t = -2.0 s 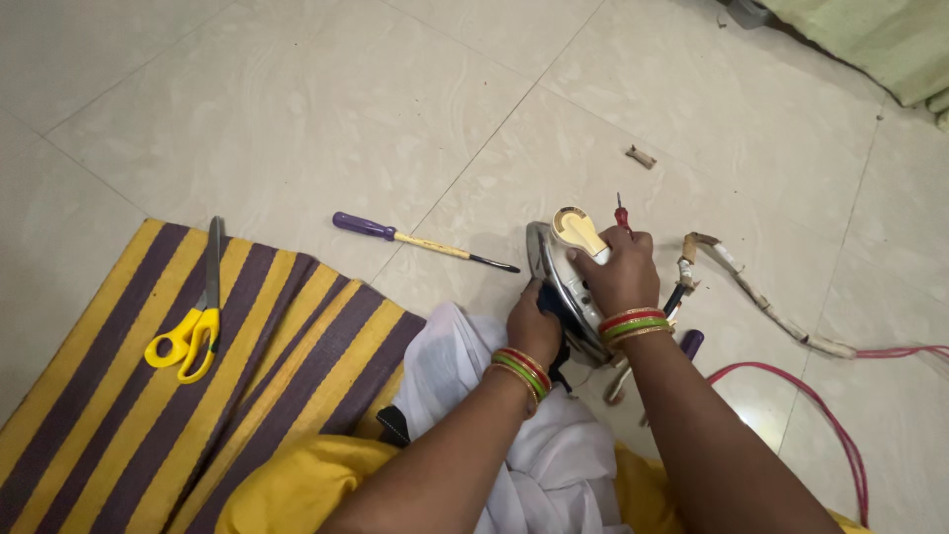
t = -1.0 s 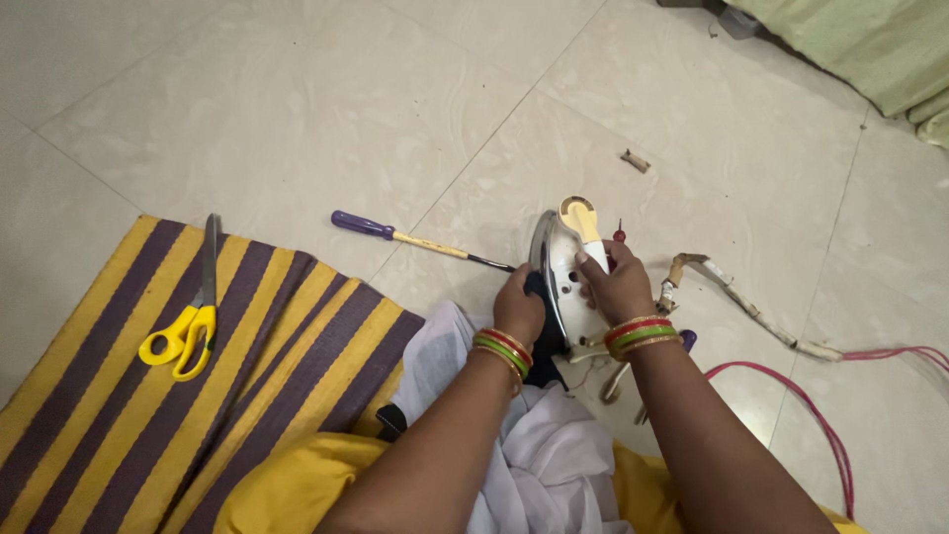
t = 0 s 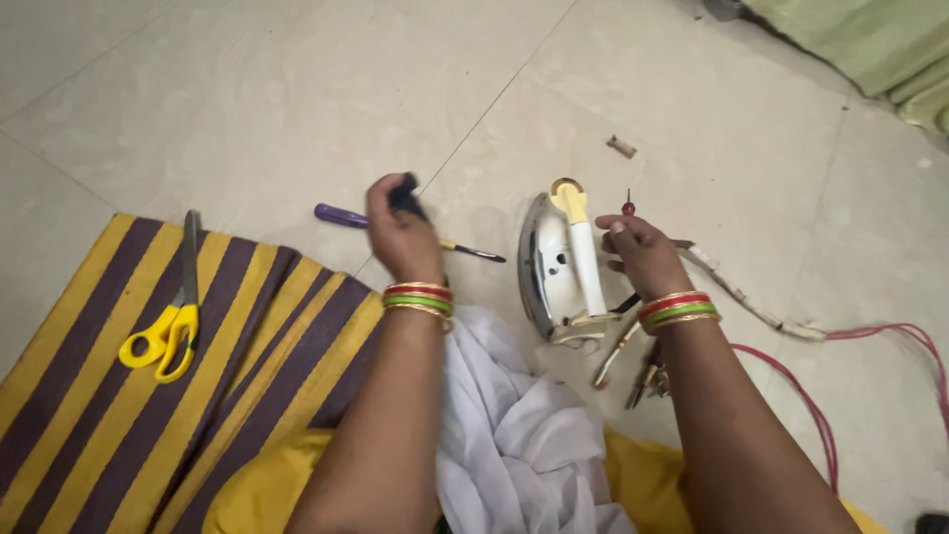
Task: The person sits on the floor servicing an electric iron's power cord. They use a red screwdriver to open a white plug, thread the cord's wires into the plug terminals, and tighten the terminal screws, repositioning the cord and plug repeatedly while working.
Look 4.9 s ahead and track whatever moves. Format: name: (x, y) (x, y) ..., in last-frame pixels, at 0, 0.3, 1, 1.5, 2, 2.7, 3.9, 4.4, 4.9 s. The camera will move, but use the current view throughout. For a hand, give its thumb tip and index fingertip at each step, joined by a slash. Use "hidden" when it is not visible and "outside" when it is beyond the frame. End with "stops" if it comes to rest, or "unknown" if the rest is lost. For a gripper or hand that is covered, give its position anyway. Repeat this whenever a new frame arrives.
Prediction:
black cloth: (406, 200) (385, 224) (510, 254) (471, 271) (474, 283) stops
red screwdriver: (629, 212) (662, 236) (722, 280) (716, 287) (710, 293) (625, 289) (628, 280) (612, 302) (626, 289)
white plug with red cord: (658, 381) (658, 381) (658, 381) (664, 378) (690, 328) (564, 283) (563, 280) (580, 288) (593, 286)
left hand: (402, 214)/(402, 179) (373, 214)/(351, 174) (485, 234)/(467, 188) (534, 244)/(527, 215) (575, 272)/(576, 250) (558, 293)/(561, 257) (555, 289)/(560, 260) (583, 302)/(570, 263) (575, 288)/(582, 276)
right hand: (612, 220)/(595, 221) (658, 261)/(636, 258) (690, 269)/(691, 281) (660, 353)/(662, 357) (684, 298)/(686, 305) (628, 291)/(612, 285) (629, 292)/(624, 267) (593, 303)/(606, 283) (602, 294)/(607, 265)

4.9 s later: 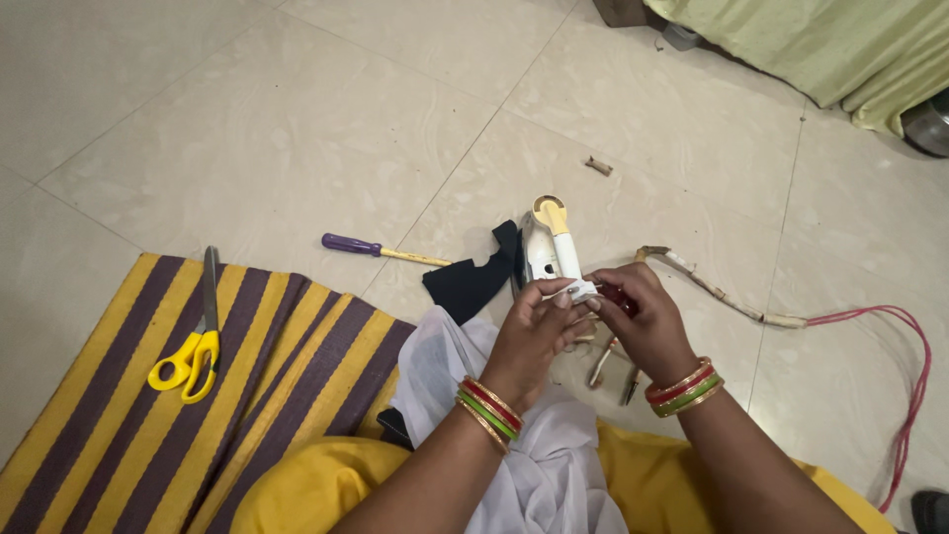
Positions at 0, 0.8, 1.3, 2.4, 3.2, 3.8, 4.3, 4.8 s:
red screwdriver: (614, 295) (608, 307) (742, 235) (641, 297) (622, 306) (621, 299) stops
white plug with red cord: (580, 292) (532, 278) (515, 247) (544, 270) (561, 278) (566, 279) stops
left hand: (565, 297)/(571, 286) (515, 270)/(518, 286) (496, 252)/(502, 231) (541, 282)/(534, 250) (555, 289)/(552, 263) (561, 293)/(559, 264) stops
right hand: (592, 301)/(594, 274) (594, 316)/(597, 292) (708, 239)/(723, 230) (623, 311)/(620, 270) (622, 323)/(610, 279) (615, 315)/(610, 287) stops

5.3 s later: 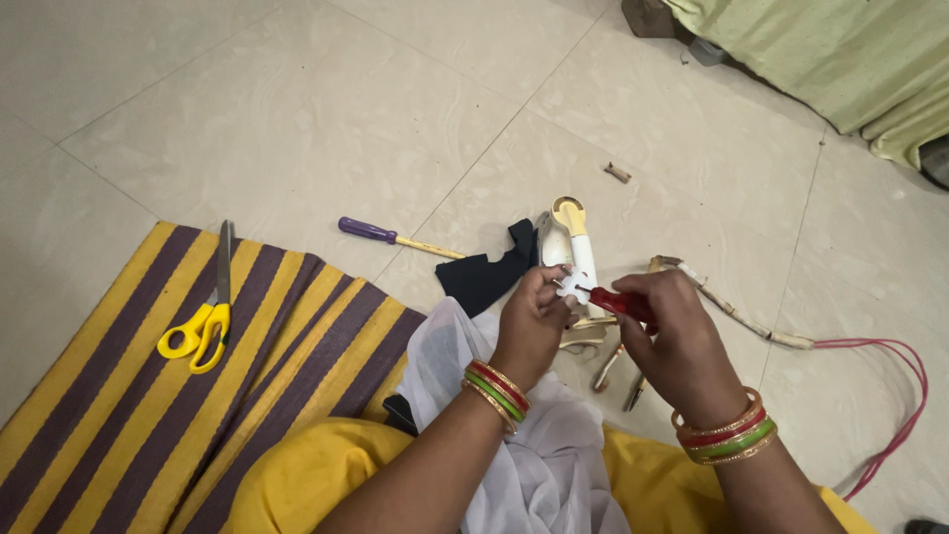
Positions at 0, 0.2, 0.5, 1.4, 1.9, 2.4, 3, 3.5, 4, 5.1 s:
red screwdriver: (618, 303) (621, 301) (617, 299) (615, 297) (598, 294) (615, 297) (613, 300) (621, 302) (625, 301) (637, 306)
white plug with red cord: (575, 286) (576, 290) (575, 291) (573, 292) (570, 290) (573, 294) (578, 299) (578, 300) (578, 295) (585, 304)
left hand: (573, 299)/(569, 274) (573, 302)/(570, 280) (572, 303)/(569, 281) (571, 304)/(567, 281) (569, 302)/(564, 281) (571, 306)/(566, 285) (577, 309)/(574, 289) (578, 310)/(573, 291) (575, 305)/(571, 285) (584, 317)/(581, 295)
right hand: (620, 318)/(622, 287) (611, 313)/(628, 290) (610, 311)/(627, 283) (620, 303)/(630, 283) (623, 313)/(606, 294) (623, 308)/(614, 277) (613, 309)/(617, 286) (614, 316)/(632, 286) (624, 318)/(620, 278) (627, 304)/(642, 279)

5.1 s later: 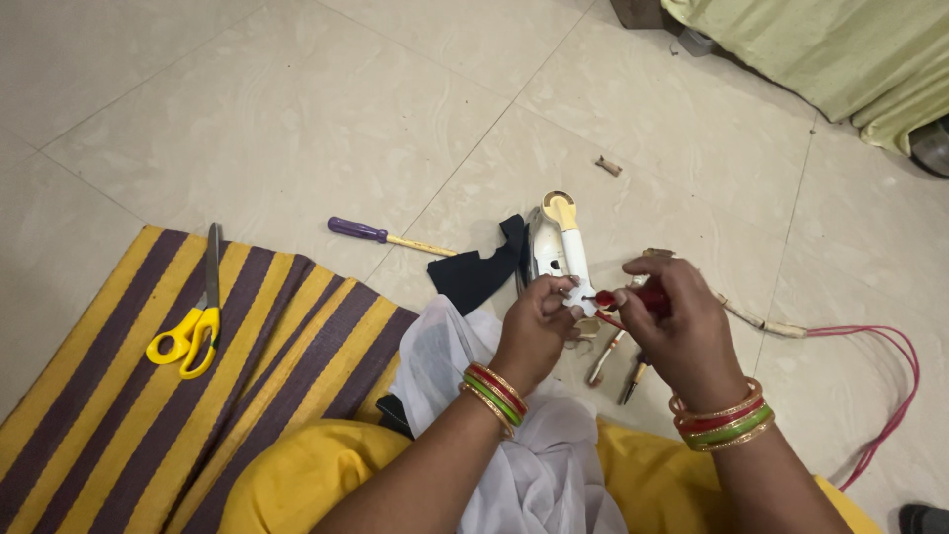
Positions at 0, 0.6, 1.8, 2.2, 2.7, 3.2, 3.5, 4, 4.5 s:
red screwdriver: (630, 300) (621, 299) stops
right hand: (620, 297)/(635, 272) (609, 309)/(627, 288) (619, 297)/(623, 279) (623, 319)/(618, 294) (605, 314)/(614, 287) (614, 304)/(632, 295) (616, 316)/(610, 295) (609, 309)/(618, 286) (611, 316)/(623, 295)

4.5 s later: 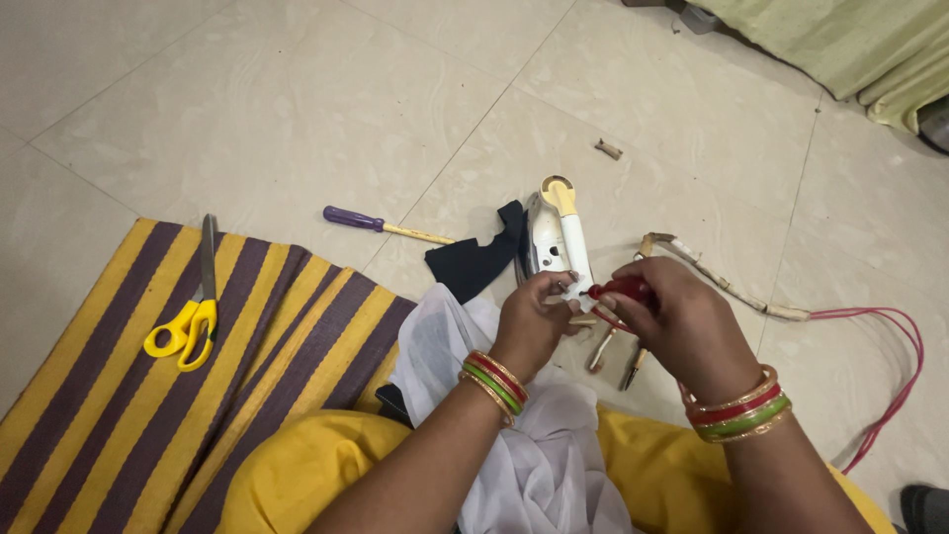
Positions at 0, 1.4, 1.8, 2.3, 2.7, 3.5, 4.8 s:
red screwdriver: (618, 289) (624, 290) (615, 292) (613, 297) (624, 293) (613, 296) (644, 279)
right hand: (612, 302)/(624, 280) (614, 294)/(627, 268) (612, 305)/(610, 280) (600, 312)/(598, 290) (611, 300)/(623, 281) (616, 292)/(630, 285) (649, 275)/(658, 263)

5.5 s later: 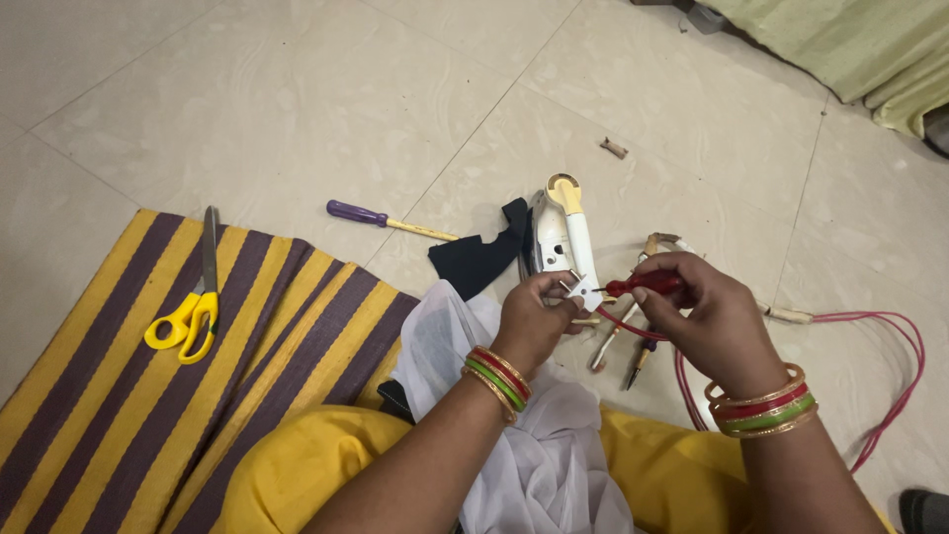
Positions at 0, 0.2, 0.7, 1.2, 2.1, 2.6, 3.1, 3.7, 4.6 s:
red screwdriver: (642, 283) (633, 288) (632, 286) (625, 292) (620, 291) (617, 298) (609, 290) (612, 294) (620, 300)
right hand: (638, 294)/(642, 270) (634, 301)/(636, 271) (632, 301)/(634, 271) (614, 298)/(633, 279) (616, 302)/(635, 281) (604, 315)/(621, 293) (614, 294)/(630, 291) (606, 304)/(621, 299) (607, 311)/(628, 292)

